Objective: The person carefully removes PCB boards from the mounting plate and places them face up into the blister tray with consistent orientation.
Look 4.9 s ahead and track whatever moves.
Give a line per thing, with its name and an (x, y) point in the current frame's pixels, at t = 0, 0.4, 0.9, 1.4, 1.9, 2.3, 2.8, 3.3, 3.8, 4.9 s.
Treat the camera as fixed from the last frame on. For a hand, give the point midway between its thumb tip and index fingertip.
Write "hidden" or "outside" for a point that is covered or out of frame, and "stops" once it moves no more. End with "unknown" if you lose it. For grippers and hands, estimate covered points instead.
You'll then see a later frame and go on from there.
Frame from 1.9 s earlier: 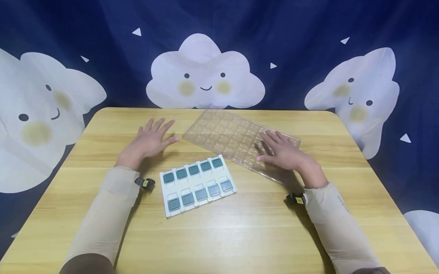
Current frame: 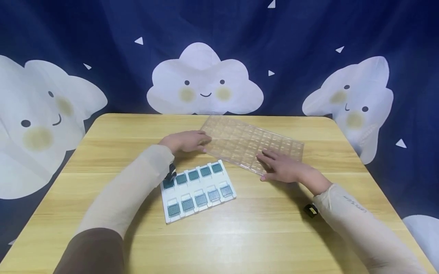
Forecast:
clear plastic blister tray: (246, 146) (257, 145) (263, 144) (270, 146) (274, 148) (278, 149) (280, 150) (283, 152) (288, 156) (290, 160)
white mounting plate: (198, 191) (198, 191) (198, 191) (198, 191) (198, 191) (198, 191) (199, 191) (196, 191) (190, 186) (189, 185)
left hand: (208, 144) (217, 147) (220, 150) (223, 152) (224, 160) (232, 175) (234, 197) (225, 200) (218, 198) (194, 202)
right hand: (258, 166) (252, 161) (248, 158) (256, 161) unknown

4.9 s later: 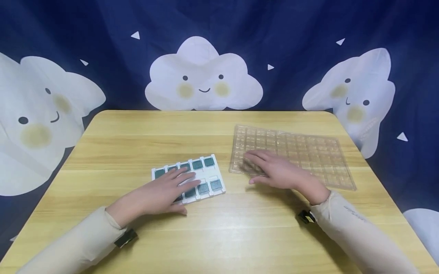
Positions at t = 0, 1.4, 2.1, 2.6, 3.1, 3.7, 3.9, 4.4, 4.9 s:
clear plastic blister tray: (289, 155) (289, 156) (289, 156) (289, 156) (289, 156) (289, 156) (289, 155) (284, 154) (277, 156)
white mounting plate: (189, 181) (188, 181) (185, 174) (184, 168) stops
small green PCB board: (209, 161) (209, 161) (207, 158) (206, 154) stops
small green PCB board: (216, 185) (216, 185) (209, 183) (208, 177) stops
left hand: (193, 198) (169, 199) (164, 188) (163, 180) (162, 179) (159, 178) (161, 179) (179, 173) (202, 174)
right hand: (246, 169) (214, 184) (210, 181) (207, 176) (212, 170) (236, 161) (239, 162) (236, 166) (235, 169)

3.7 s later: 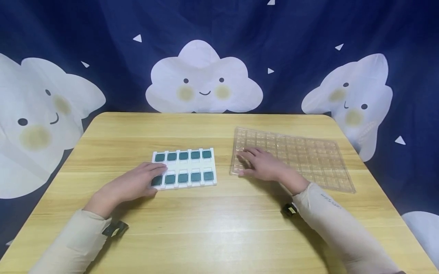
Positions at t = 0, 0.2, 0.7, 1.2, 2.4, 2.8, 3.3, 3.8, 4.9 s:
clear plastic blister tray: (289, 158) (289, 157) (285, 157) (278, 159) (274, 160) (274, 160) (274, 160) (272, 159) (276, 160)
left hand: (160, 180) (162, 181) (180, 175) (203, 176) (217, 189) (216, 190) (210, 181) (199, 175) (164, 179)
right hand: (237, 163) (240, 164) (237, 169) (236, 171) (259, 174) (259, 176) (259, 174) (258, 174) (262, 174)

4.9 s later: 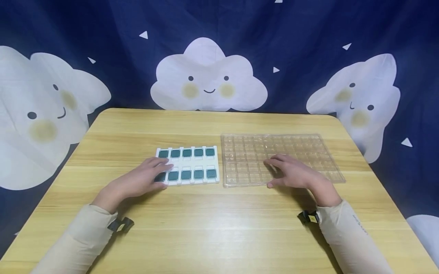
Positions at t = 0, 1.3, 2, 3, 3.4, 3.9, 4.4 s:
white mounting plate: (187, 165) (196, 167) stops
small green PCB board: (210, 152) (210, 152) (210, 152) (210, 152) (217, 153) stops
right hand: (266, 173) (265, 168) (232, 151) (216, 154) stops

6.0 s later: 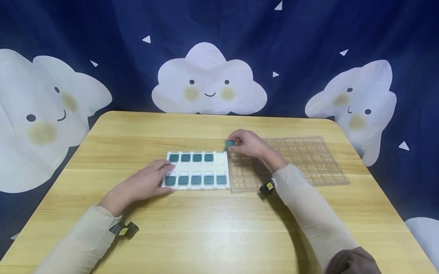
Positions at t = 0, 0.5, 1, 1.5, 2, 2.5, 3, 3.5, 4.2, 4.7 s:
right hand: (228, 146) (228, 142) (229, 143) (230, 145) (231, 145) (233, 141) (232, 145) (228, 153) (225, 160) (222, 167)

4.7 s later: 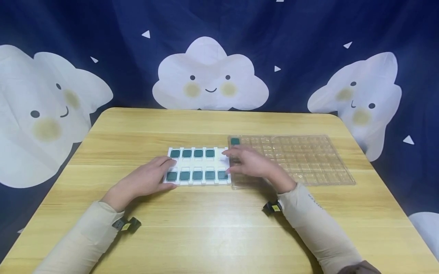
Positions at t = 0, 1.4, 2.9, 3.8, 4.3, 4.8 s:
small green PCB board: (222, 175) (222, 175) (223, 175) (223, 173) (227, 166) (231, 159)
right hand: (223, 163) (219, 178) (219, 178) (220, 175) (224, 168) (229, 162)

